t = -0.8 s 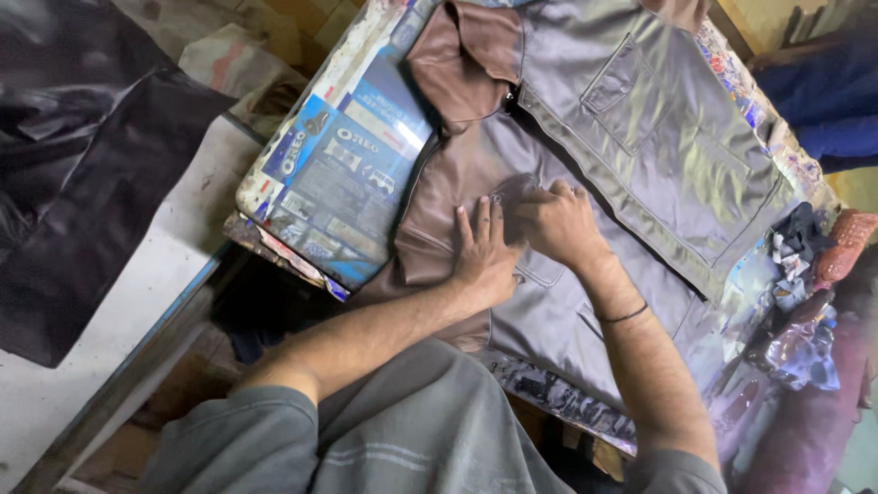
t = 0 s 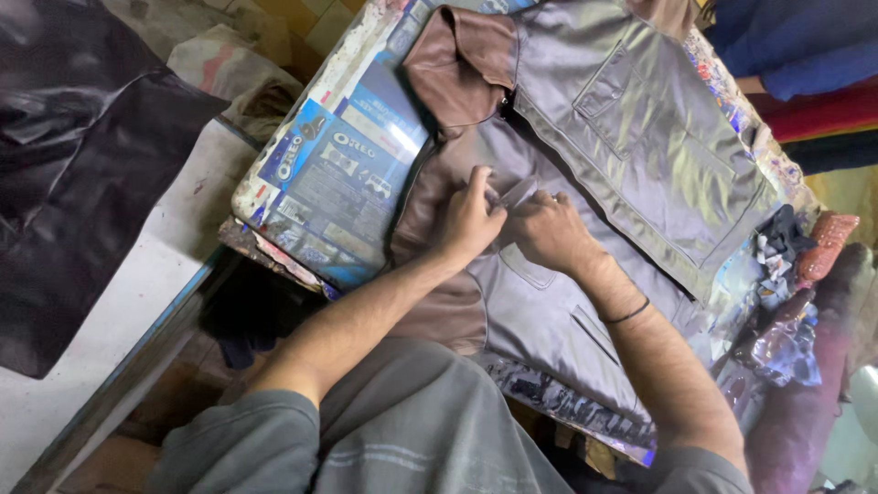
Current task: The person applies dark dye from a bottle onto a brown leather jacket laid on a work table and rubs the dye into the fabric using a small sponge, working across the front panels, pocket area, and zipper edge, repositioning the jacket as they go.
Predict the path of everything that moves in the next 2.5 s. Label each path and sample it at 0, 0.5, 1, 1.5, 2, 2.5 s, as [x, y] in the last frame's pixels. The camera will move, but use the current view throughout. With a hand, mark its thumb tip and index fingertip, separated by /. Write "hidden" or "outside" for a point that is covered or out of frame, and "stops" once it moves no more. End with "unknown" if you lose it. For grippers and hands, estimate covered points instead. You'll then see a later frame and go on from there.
leather jacket pocket flap: [513, 196] [511, 196] [509, 195] [501, 198] [497, 200] [494, 213]
small dye sponge: [513, 231] [515, 220] [503, 223] [499, 243] [509, 240] [484, 269]
left hand: [501, 204]/[491, 173] [498, 206]/[488, 173] [494, 207]/[485, 173] [482, 209]/[474, 176] [478, 210]/[475, 182] [476, 216]/[468, 186]
right hand: [525, 233]/[513, 232] [529, 229]/[529, 226] [519, 234]/[519, 232] [502, 261]/[493, 248] [518, 243]/[518, 224] [489, 279]/[490, 261]

